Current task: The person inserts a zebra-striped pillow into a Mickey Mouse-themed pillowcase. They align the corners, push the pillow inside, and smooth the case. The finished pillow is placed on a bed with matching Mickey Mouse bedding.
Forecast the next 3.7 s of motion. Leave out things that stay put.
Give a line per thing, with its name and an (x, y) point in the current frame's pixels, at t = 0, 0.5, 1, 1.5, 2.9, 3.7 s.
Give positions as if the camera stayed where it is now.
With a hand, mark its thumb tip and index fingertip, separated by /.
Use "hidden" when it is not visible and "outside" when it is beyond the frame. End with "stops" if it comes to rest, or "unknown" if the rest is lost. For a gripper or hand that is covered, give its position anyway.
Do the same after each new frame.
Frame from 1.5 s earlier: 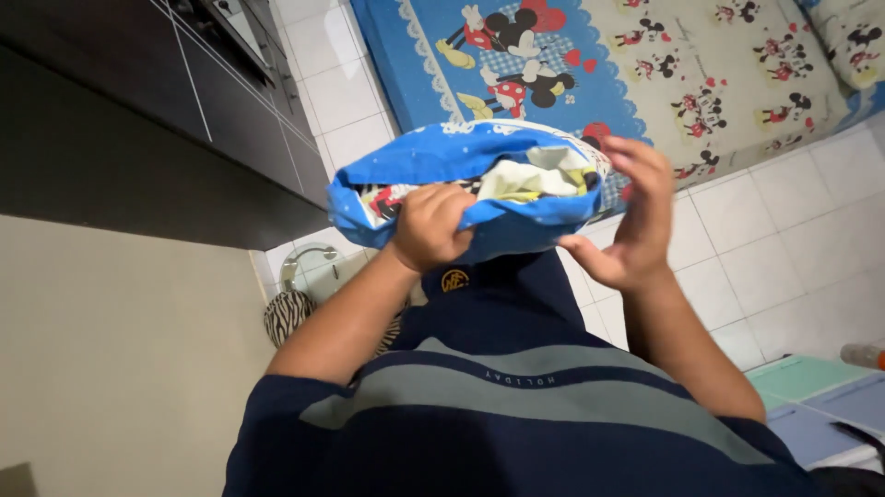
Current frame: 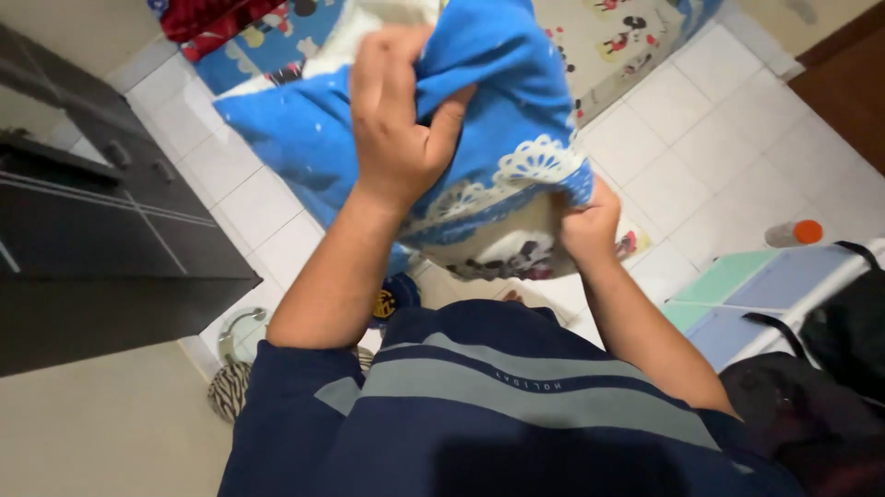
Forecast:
pillow in blue and cream Mickey Mouse pillowcase: (463, 145) (643, 109) (629, 91) (551, 150) outside outside
left hand: (464, 86)/(437, 33) (550, 158)/(484, 96) (571, 58)/(550, 66) (524, 113)/(513, 129) outside outside
right hand: (563, 190)/(555, 170) (773, 114)/(742, 114) (676, 90)/(785, 39) (575, 152)/(578, 134) outside outside

